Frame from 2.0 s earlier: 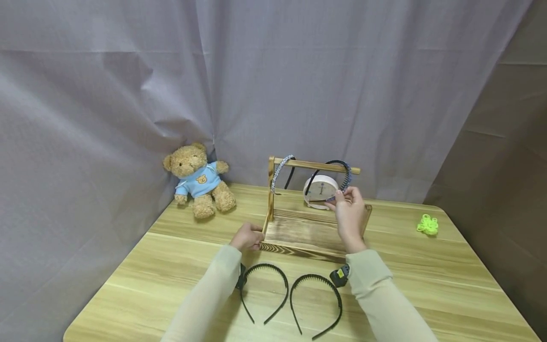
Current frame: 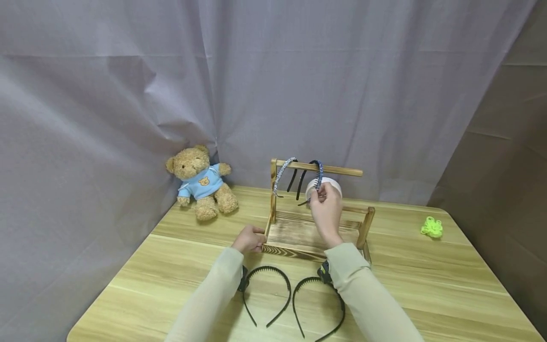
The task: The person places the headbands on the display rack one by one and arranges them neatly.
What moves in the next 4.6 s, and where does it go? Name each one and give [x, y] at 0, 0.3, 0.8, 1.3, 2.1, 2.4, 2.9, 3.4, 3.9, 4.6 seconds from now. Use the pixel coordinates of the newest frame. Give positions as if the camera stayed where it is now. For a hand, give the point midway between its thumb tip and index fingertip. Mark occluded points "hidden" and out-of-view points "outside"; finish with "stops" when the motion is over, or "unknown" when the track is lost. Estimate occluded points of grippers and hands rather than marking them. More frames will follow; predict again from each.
blue beaded headband: [319, 167] [313, 168] [306, 168] stops
right hand: [323, 193] [318, 192] [311, 191] [306, 193] [326, 221] [327, 233] [336, 259] [346, 284] [348, 302] [350, 296]

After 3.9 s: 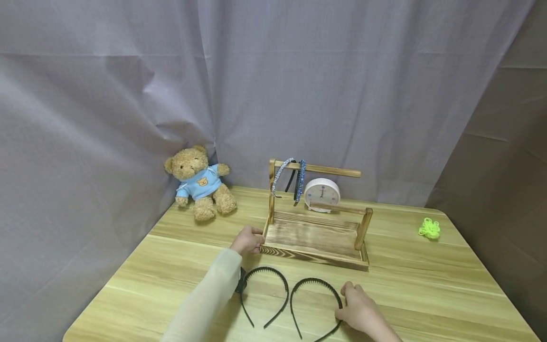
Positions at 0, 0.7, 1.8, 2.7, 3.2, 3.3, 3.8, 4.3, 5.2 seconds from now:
black toothed headband: [318, 280] [322, 274] [321, 241] [324, 223] [324, 217] [324, 215] [320, 210] [316, 205] [318, 201]
right hand: [346, 303] [348, 297] [345, 271] [343, 254] [341, 247] [341, 246] [336, 240] [331, 235] [330, 228]

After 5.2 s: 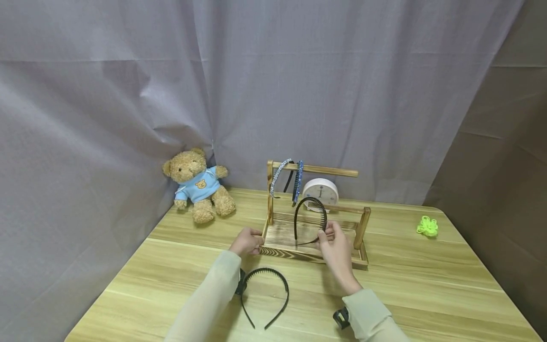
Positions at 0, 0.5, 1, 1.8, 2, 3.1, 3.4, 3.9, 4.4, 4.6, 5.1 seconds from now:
black toothed headband: [316, 201] [323, 200] [332, 199] [343, 200] [345, 200] [355, 206] stops
right hand: [328, 228] [332, 227] [339, 225] [349, 225] [350, 225] [359, 229] [360, 230] [365, 231] [368, 235] [368, 238] [360, 247]

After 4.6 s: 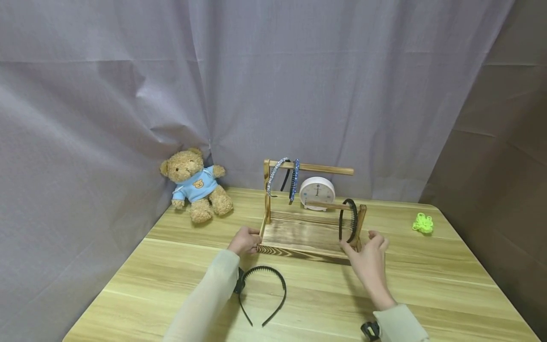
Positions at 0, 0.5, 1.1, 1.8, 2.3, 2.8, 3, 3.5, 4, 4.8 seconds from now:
black toothed headband: [266, 267] [266, 267] [266, 267] [266, 267] [266, 267] [266, 267] [263, 268] [270, 266] [276, 263] [297, 228]
right hand: [364, 235] [356, 244] [345, 253] [315, 269] [302, 280] [291, 285] [291, 286] [295, 285] [298, 280] [317, 248]

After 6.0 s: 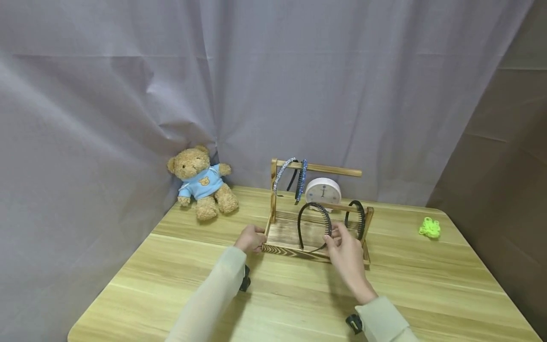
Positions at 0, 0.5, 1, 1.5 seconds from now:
black toothed headband: [320, 206] [321, 198] [324, 196] hidden

